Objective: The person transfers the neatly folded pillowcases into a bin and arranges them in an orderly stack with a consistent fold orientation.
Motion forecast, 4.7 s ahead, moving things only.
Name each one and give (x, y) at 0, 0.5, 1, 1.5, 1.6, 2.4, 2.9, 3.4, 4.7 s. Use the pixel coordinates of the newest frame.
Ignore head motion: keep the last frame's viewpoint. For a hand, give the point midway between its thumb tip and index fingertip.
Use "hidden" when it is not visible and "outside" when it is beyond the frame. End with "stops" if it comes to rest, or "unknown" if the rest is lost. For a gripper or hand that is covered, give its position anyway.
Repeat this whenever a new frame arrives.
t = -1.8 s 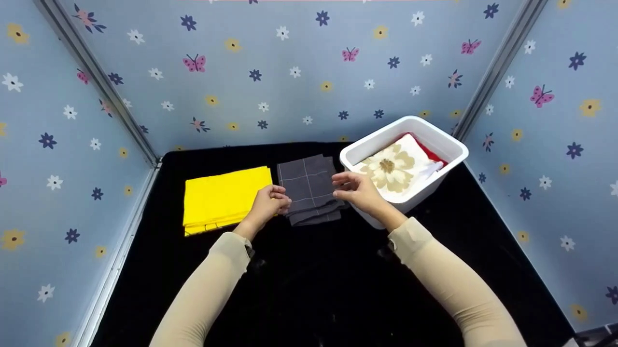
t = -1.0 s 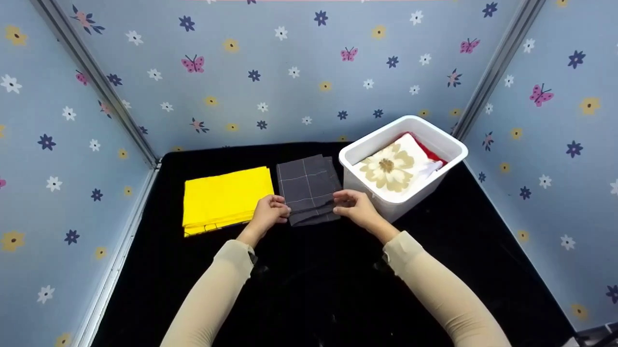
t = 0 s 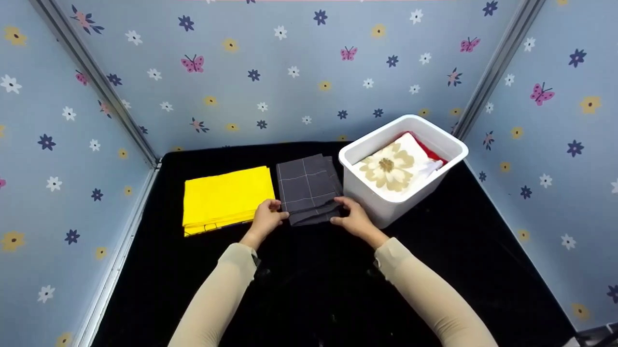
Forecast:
dark gray checked pillowcase: (309, 189) (309, 189) (309, 189) (309, 187) (309, 187) (310, 184) (306, 185) (299, 192) (283, 217)
left hand: (278, 205) (280, 203) (280, 198) (283, 195) (284, 194) (289, 185) (284, 176) (280, 179) (268, 207)
right hand: (327, 205) (324, 203) (325, 204) (325, 205) (325, 205) (325, 204) (323, 198) (320, 196) (306, 181)

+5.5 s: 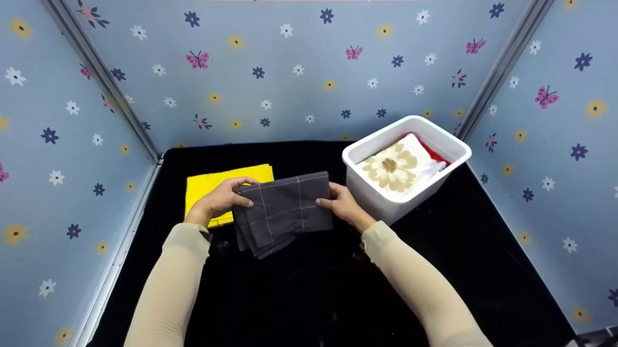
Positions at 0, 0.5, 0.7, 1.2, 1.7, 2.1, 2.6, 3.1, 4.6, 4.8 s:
dark gray checked pillowcase: (285, 211) (284, 206) (288, 206) (298, 201) (305, 196) (308, 189) (312, 185) (315, 185) (341, 169) (347, 167)
left hand: (251, 190) (242, 182) (244, 183) (253, 187) (270, 192) (270, 184) (269, 171) (274, 164) (296, 151) (301, 149)
right hand: (309, 192) (309, 189) (310, 186) (312, 180) (313, 173) (327, 163) (338, 159) (342, 160) (374, 151) (379, 148)

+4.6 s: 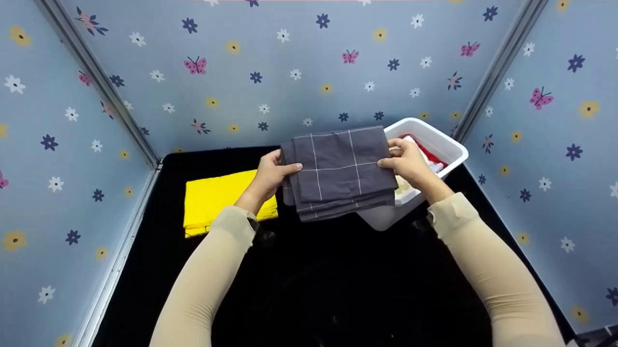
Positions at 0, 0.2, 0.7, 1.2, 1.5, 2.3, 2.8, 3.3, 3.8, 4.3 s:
dark gray checked pillowcase: (339, 172) (344, 169) (359, 163) (372, 161) (377, 163) (388, 170) (390, 161) (398, 153) (404, 144) (405, 153)
left hand: (294, 155) (299, 153) (311, 147) (322, 146) (327, 148) (338, 153) (341, 148) (348, 145) (353, 139) (359, 152)
right hand: (371, 154) (376, 150) (391, 142) (401, 134) (402, 134) (407, 141) (412, 130) (420, 122) (427, 114) (421, 130)

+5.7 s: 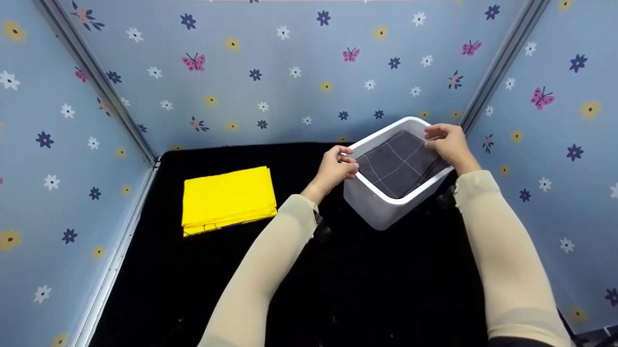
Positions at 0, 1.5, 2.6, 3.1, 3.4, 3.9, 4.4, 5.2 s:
left hand: (348, 156) (310, 166) (280, 176) (263, 184) (251, 188) (228, 193) (198, 199) (181, 206)
right hand: (417, 134) (376, 143) (357, 163) (355, 171) (354, 174) stops

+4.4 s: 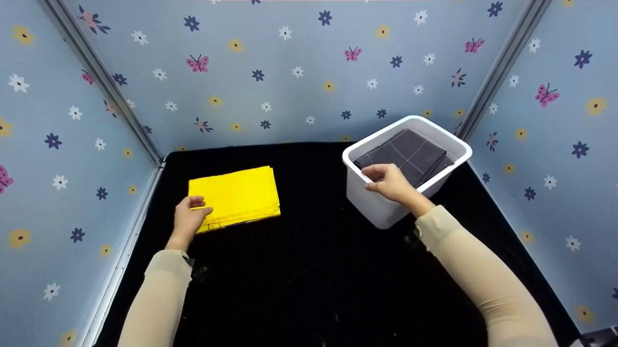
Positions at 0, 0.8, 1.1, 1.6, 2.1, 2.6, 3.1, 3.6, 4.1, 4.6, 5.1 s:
yellow pillowcase: (234, 199) (234, 199) (233, 198) (234, 197) (235, 196) (237, 194) (242, 189) (245, 179) (251, 175) (267, 179) (282, 180)
left hand: (202, 199) (185, 205) (184, 206) (191, 207) (191, 202) (195, 189) (201, 172) (212, 154) (225, 146) (245, 143) (262, 143)
right hand: (357, 176) (357, 176) (357, 176) (357, 176) (357, 176) (357, 175) (341, 171) (321, 189) (308, 204) (298, 206) (292, 200)

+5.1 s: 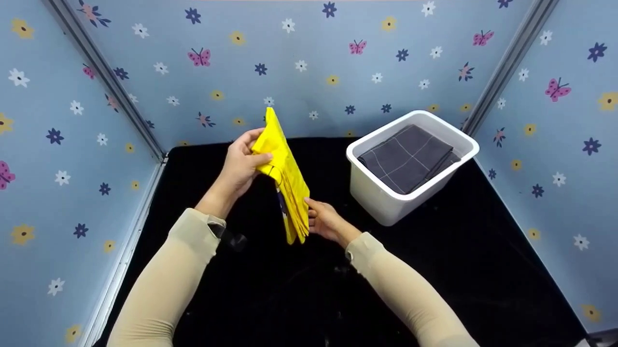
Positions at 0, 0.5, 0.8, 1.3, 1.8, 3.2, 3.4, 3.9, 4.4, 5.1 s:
yellow pillowcase: (285, 176) (285, 178) (283, 180) (282, 192) (297, 195) (319, 179) (321, 178) (327, 172) (338, 164) (358, 154)
left hand: (265, 139) (254, 142) (239, 152) (235, 180) (255, 181) (269, 156) (271, 154) (274, 149) (283, 143) (301, 137)
right hand: (295, 196) (304, 193) (313, 184) (317, 176) (320, 171) (353, 156) (356, 157) (364, 155) (375, 147) (395, 132)

